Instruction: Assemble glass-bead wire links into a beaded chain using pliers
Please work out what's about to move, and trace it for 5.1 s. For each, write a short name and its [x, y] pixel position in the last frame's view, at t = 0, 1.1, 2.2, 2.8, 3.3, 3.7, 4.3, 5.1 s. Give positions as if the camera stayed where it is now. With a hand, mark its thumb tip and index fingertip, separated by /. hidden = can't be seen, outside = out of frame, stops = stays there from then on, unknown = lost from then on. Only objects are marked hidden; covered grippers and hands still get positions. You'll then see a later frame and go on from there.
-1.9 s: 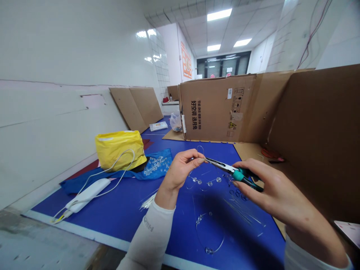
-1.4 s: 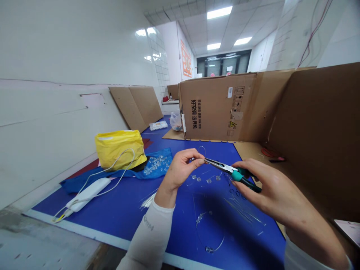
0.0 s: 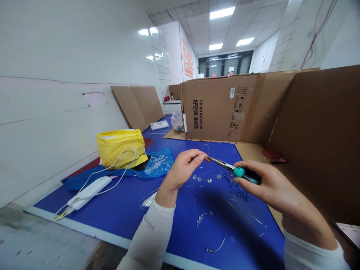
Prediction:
green-handled needle-nose pliers: [237, 171] [244, 166] [249, 159] [259, 166] [271, 174] [286, 185] stops
glass-bead wire chain: [205, 178] [204, 177] [199, 172] [199, 172] [202, 175] [209, 184] [214, 185] [214, 184]
left hand: [206, 155]/[209, 161] [204, 154]/[207, 157] [201, 149]/[201, 156] [200, 149]/[202, 155] [203, 149]/[205, 158] [214, 157]/[216, 167] [218, 161]/[219, 163] [217, 160]/[219, 160]
right hand: [235, 177]/[231, 171] [238, 172]/[234, 165] [247, 164]/[246, 159] unknown

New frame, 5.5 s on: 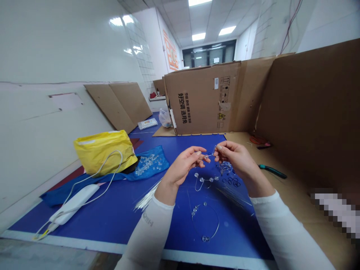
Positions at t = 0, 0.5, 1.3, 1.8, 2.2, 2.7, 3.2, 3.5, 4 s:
glass-bead wire chain: [206, 176] [208, 176] [210, 167] [212, 167] [210, 170] [208, 172] stops
left hand: [204, 152]/[206, 152] [208, 160]/[208, 154] [206, 158]/[207, 156] [205, 153]/[206, 153] [208, 158]/[208, 156] stops
right hand: [215, 146]/[216, 151] [217, 145]/[218, 150] [222, 142]/[222, 147] [226, 140]/[226, 144] [223, 141]/[223, 146] [222, 142]/[222, 147] stops

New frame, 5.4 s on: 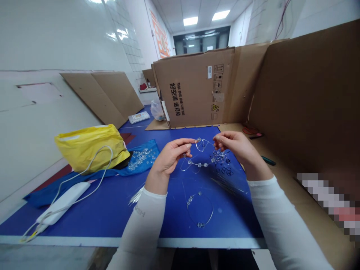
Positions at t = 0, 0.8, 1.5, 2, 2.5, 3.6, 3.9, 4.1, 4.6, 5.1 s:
glass-bead wire chain: [198, 160] [192, 158] [192, 159] [193, 159] [194, 160] [193, 164] stops
thin silver wire piece: hidden hidden hidden [231, 175] [230, 154] [198, 139] [201, 139] [203, 139] [209, 139] hidden
left hand: [194, 146]/[197, 141] [187, 144]/[191, 140] [187, 144]/[191, 139] [188, 144]/[191, 140] [189, 145]/[192, 140] [189, 147]/[193, 142] stops
right hand: [214, 137]/[215, 142] [229, 184]/[228, 186] [241, 185]/[241, 190] [238, 181]/[234, 178] [233, 165]/[234, 165] [200, 146]/[195, 152] [202, 145]/[206, 150] [205, 139]/[213, 146] [210, 138]/[214, 142] [211, 139]/[217, 144]

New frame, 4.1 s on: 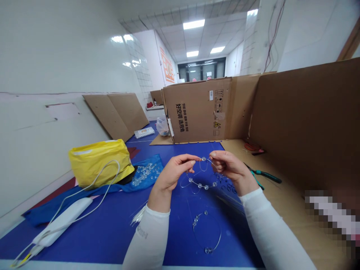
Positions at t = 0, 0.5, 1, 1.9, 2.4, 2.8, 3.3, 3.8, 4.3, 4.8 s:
glass-bead wire chain: [200, 181] [200, 181] [200, 181] [201, 180] [201, 180] [202, 180] [202, 180] [202, 180] [203, 181] [204, 171]
right hand: [211, 155]/[219, 162] [216, 154]/[220, 158] [217, 155]/[222, 160] [217, 154]/[222, 159] [216, 153]/[219, 159] [216, 153]/[218, 158] [215, 153]/[215, 157] [214, 155]/[213, 158] [210, 161]/[211, 164] [214, 156]/[216, 159]

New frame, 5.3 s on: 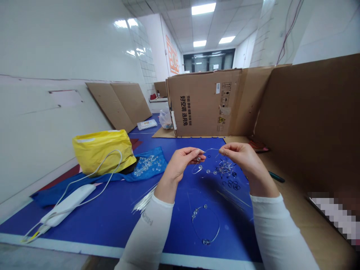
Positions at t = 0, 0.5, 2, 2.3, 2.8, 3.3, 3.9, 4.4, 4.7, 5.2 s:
glass-bead wire chain: [206, 166] [203, 168] [204, 168] [204, 167] [204, 168] [204, 168] [202, 169] [201, 168] [200, 167] [199, 165]
thin silver wire piece: hidden hidden [215, 143] [216, 142] [216, 143] [211, 151] [207, 155] [205, 156] stops
right hand: [218, 150]/[220, 154] [213, 152]/[215, 157] [219, 149]/[217, 153] [222, 150]/[219, 151] [224, 151]/[218, 151] [218, 154]/[213, 157] [214, 158]/[210, 159] [212, 160]/[206, 161] [210, 162]/[204, 162] [207, 163]/[202, 166]

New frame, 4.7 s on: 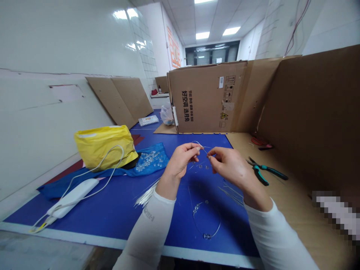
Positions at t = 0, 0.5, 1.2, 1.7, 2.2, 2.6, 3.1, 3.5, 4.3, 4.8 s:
glass-bead wire chain: [202, 163] [201, 161] [199, 158] [198, 159] [202, 160] [207, 157] [205, 155] [208, 153] [214, 153] [214, 155]
thin silver wire piece: [205, 151] [204, 152] [202, 153] [201, 152] [210, 145] [211, 151] [208, 147] [209, 144] [214, 145] [212, 142]
left hand: [203, 149]/[203, 148] [204, 149]/[202, 148] [204, 149]/[202, 148] [201, 146]/[198, 147] [200, 147]/[200, 146] [205, 151]/[206, 153] [202, 149]/[202, 154] [203, 147]/[203, 152] [210, 152]/[213, 158] [208, 149]/[208, 155]
right hand: [212, 158]/[206, 158] [209, 159]/[204, 162] [204, 158]/[202, 165] [205, 160]/[202, 166] [222, 151]/[213, 150] [218, 152]/[213, 151] [216, 145]/[212, 147] [215, 145]/[210, 145] [219, 143]/[214, 146] [224, 142]/[219, 140]

